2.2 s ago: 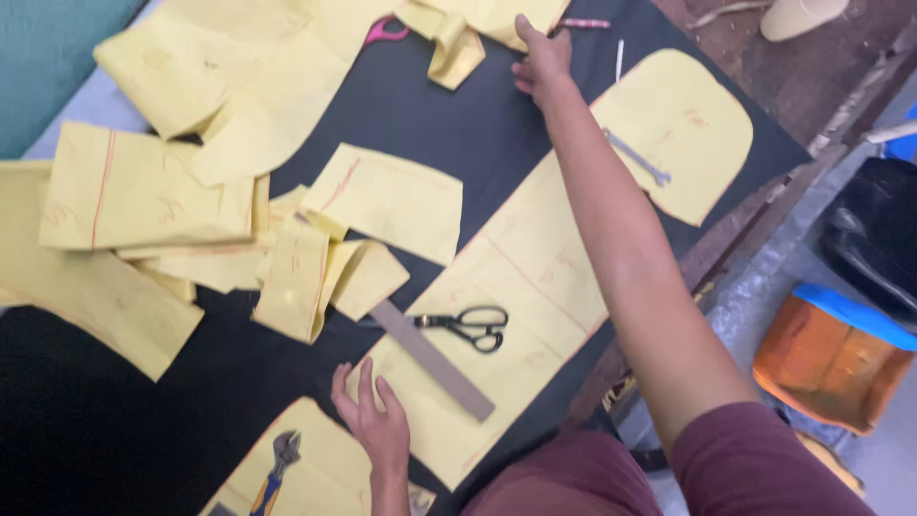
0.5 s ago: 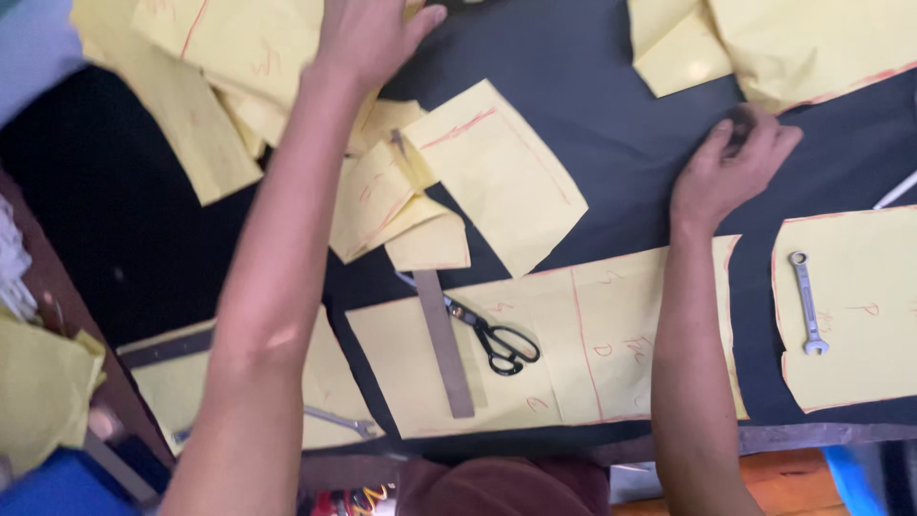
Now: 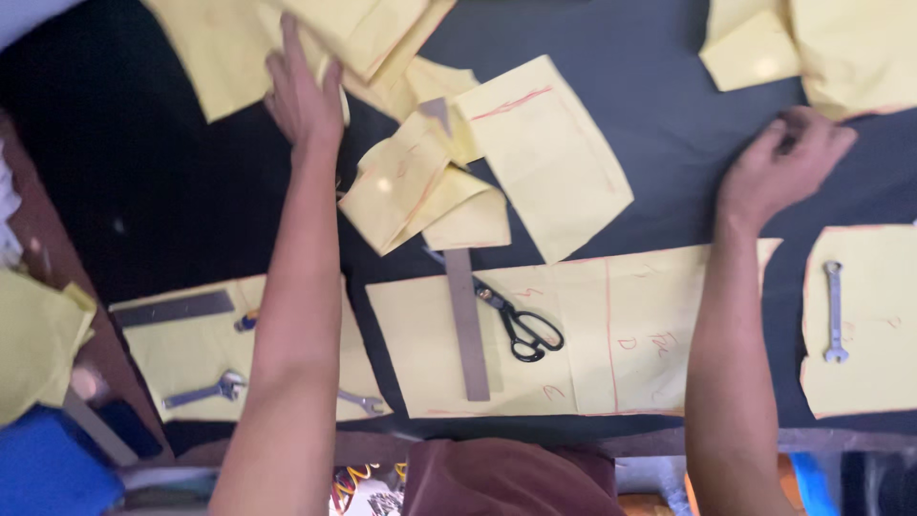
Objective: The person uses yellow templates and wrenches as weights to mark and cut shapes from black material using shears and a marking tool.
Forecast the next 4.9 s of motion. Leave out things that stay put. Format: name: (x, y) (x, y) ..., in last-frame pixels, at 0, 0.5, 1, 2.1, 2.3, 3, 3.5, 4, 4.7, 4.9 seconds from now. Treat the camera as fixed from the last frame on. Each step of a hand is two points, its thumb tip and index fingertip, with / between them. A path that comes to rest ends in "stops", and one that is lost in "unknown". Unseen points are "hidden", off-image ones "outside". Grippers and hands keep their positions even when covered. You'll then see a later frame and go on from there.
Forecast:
small silver combination wrench: (834, 311) (834, 311) (834, 311) (770, 301) (714, 318) (278, 472) (211, 464) (185, 476) (282, 362) (279, 342)
large folded yellow paper template: (358, 26) (335, 70) (321, 44) (321, 44) hidden hidden hidden hidden hidden hidden
creased, folded yellow paper template strip: (415, 193) (415, 193) (374, 226) (346, 235) (346, 235) hidden hidden hidden hidden hidden
left hand: (335, 67)/(287, 20) (345, 84)/(298, 34) (471, 277)/(452, 211) (493, 421)/(502, 400) (488, 426)/(494, 405) (296, 472)/(316, 452) (233, 465)/(255, 442) (198, 482)/(236, 451) (257, 382)/(259, 361) (270, 352)/(266, 334)
right hand: (777, 136)/(785, 119) (771, 149)/(776, 133) (673, 195)/(696, 177) (776, 312)/(795, 307) (700, 328)/(703, 308) (352, 439)/(341, 431) (270, 436)/(262, 425) (220, 447)/(226, 442) (298, 341)/(303, 340) (308, 336)/(308, 326)

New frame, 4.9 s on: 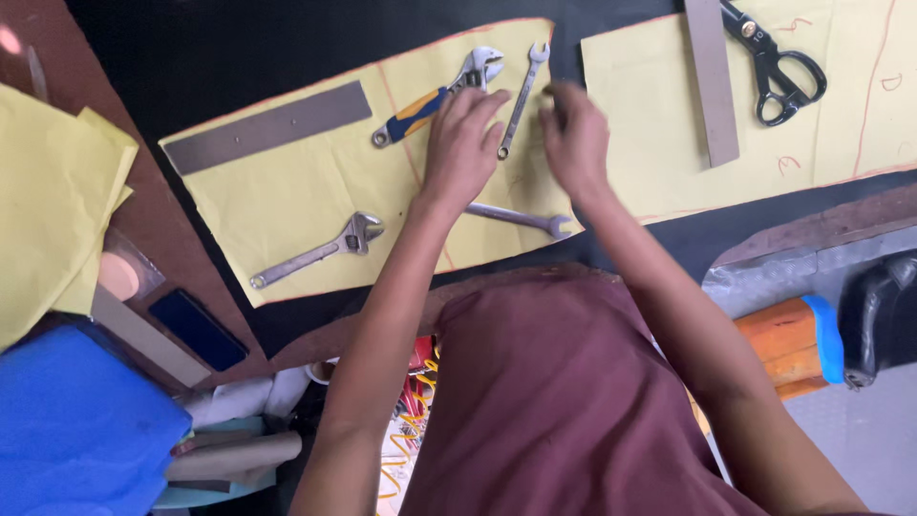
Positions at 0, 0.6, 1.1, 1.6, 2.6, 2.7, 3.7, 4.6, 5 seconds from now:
small silver combination wrench: (521, 100) (517, 93) (523, 77) (572, 97) stops
black tailor's shears: (764, 54) (764, 54) (764, 54) (777, 70) (805, 102) (833, 97) (608, 272) (590, 245) (582, 248)
left hand: (496, 121)/(502, 85) (524, 98)/(536, 45) (528, 86)/(542, 35) (509, 93)/(500, 78) (499, 324)/(483, 314) (500, 321)/(482, 311) (507, 291)/(513, 286) (501, 282)/(501, 274) (497, 275)/(506, 273)
right hand: (544, 103)/(548, 87) (588, 66)/(561, 7) (594, 76)/(566, 11) (753, 78)/(769, 77) (827, 167)/(816, 158) (841, 172)/(824, 168) (651, 293)/(626, 294) (631, 267)/(602, 268) (622, 265)/(589, 272)

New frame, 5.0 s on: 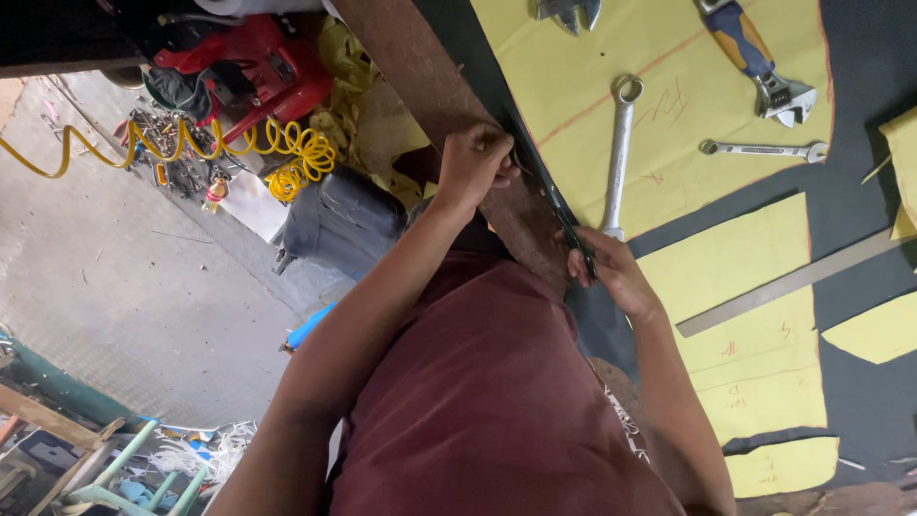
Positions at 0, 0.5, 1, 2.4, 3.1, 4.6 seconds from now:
black tailor's shears: (562, 212) (553, 187) (522, 135) outside outside (729, 227)
black material offcut strip: hidden (499, 130) (463, 105) (398, 7) outside hidden
left hand: (511, 135)/(511, 145) (508, 154)/(509, 162) (489, 165)/(488, 174) (462, 194)/(461, 203) (329, 47)/(323, 40) (691, 112)/(714, 111)
right hand: (586, 263)/(559, 235) (571, 239)/(553, 215) (544, 189)/(527, 176) (450, 37)/(450, 57) (594, 42)/(574, 38) (654, 249)/(646, 221)

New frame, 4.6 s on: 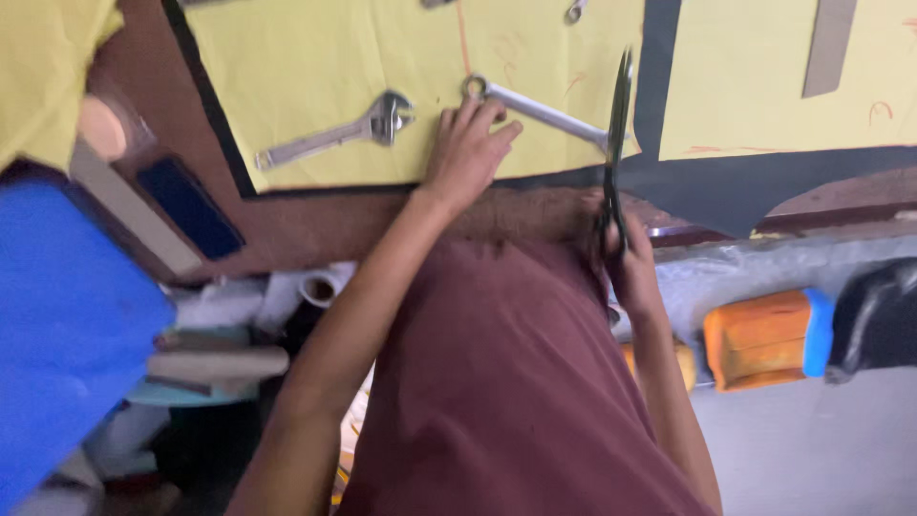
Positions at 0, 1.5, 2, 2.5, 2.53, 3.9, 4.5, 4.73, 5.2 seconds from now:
black tailor's shears: (613, 172) (632, 252) (631, 245) (632, 235) (633, 232) (630, 214) (622, 185) (624, 180) (627, 129)
left hand: (509, 148)/(519, 129) (588, 172)/(617, 124) (584, 174)/(611, 128) (582, 172)/(610, 123) (582, 172)/(610, 123) (573, 178)/(590, 93) (576, 181)/(590, 93) (578, 178)/(594, 91) (576, 172)/(591, 85)
right hand: (613, 229)/(598, 207) (640, 308)/(624, 292) (637, 297)/(623, 285) (638, 292)/(624, 281) (640, 292)/(626, 281) (644, 273)/(630, 262) (632, 243)/(615, 239) (630, 232)/(613, 223) (634, 183)/(612, 177)

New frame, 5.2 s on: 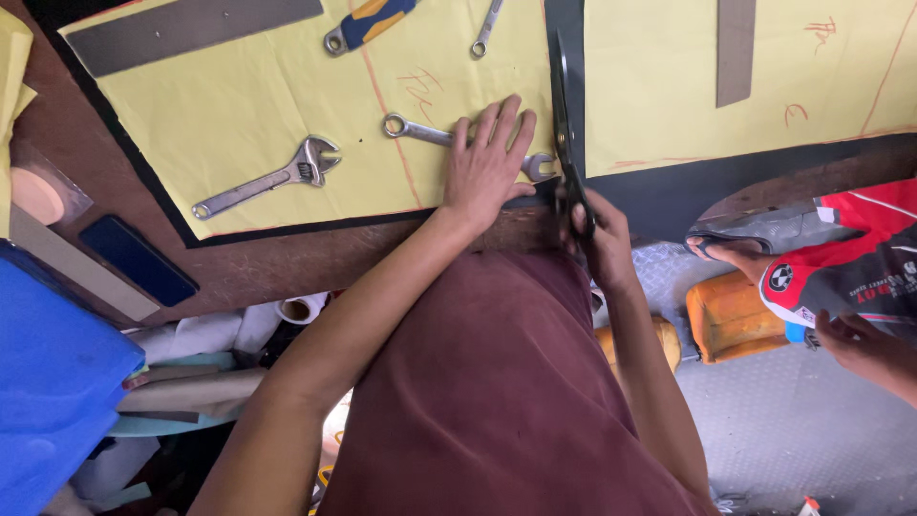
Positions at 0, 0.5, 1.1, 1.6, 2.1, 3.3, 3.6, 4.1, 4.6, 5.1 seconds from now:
black tailor's shears: (566, 151) (571, 113) (567, 81) (566, 58) (567, 38) (631, 85) (659, 65) (653, 60) (663, 44) (665, 44)
left hand: (526, 190)/(527, 108) (515, 175)/(534, 106) (495, 94)/(532, 45) (531, 10)/outside (535, 0)/outside (524, 9)/outside (523, 6)/outside (519, 21)/outside (520, 16)/outside (521, 13)/outside
right hand: (576, 205)/(558, 196) (574, 164)/(557, 158) (570, 135)/(552, 127) (558, 112)/(541, 109) (559, 87)/(540, 89) (657, 138)/(616, 134) (665, 122)/(639, 114) (637, 140)/(665, 102) (639, 122)/(666, 96) (640, 124)/(670, 94)

